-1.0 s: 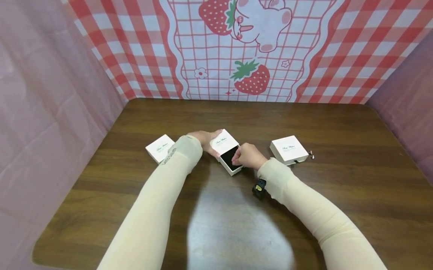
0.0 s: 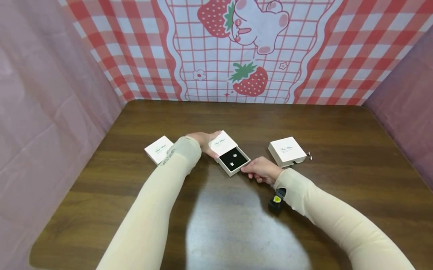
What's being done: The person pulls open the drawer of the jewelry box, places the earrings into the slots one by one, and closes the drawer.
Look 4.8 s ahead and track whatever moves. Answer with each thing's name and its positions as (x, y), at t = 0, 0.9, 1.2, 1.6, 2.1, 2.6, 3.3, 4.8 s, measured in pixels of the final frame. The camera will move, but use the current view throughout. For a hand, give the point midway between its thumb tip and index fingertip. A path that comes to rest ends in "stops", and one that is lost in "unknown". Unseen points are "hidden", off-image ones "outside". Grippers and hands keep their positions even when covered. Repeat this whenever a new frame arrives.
left hand: (224, 143) (224, 144) (224, 144) (224, 143) (224, 143) (223, 145) (219, 155) (271, 148)
right hand: (247, 172) (242, 167) (238, 163) (235, 158) (234, 156) (239, 161) (266, 164) (311, 174)

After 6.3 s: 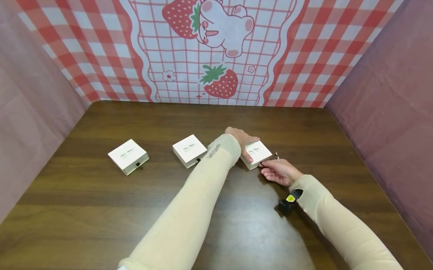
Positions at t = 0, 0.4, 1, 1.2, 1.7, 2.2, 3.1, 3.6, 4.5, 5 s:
white jewelry box with sliding drawer: (256, 153) (256, 153) (255, 152) (256, 152) (256, 153) (258, 155) (260, 156) (260, 157) (262, 160) (262, 161)
right hand: (264, 165) (264, 166) (264, 166) (264, 166) (265, 169) (266, 172) (270, 173) (272, 176) (276, 183) (277, 185)

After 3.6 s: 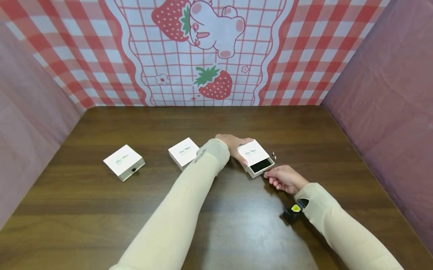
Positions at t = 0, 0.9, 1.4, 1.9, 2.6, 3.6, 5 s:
right hand: (269, 176) (273, 184) (274, 185) (282, 174) (281, 156) (274, 160) (274, 159)

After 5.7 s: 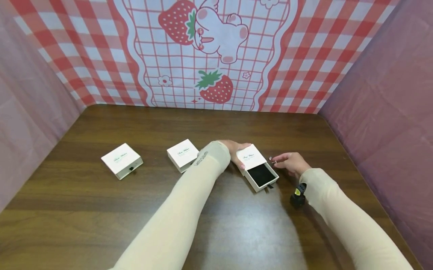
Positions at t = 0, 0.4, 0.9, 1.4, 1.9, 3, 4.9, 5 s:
small silver stud earring: (273, 163) (275, 160) (277, 156) (277, 155) (272, 163) (262, 176) stops
right hand: (276, 163) (277, 160) (280, 157) (280, 156) (274, 164) (266, 178) stops

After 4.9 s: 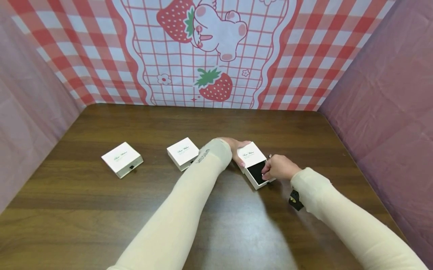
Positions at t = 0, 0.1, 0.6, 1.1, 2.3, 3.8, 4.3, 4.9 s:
right hand: (266, 177) (266, 175) (268, 175) (267, 175) (278, 156) (272, 157) stops

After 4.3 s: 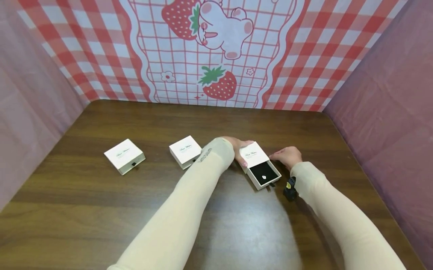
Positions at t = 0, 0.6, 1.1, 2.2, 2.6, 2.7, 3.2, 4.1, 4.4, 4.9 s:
small silver stud earring: (271, 157) (271, 156) (275, 158) (272, 162) (271, 158) (270, 158) (265, 166) stops
right hand: (275, 158) (275, 158) (278, 159) (277, 163) (275, 161) (274, 162) (270, 167) stops

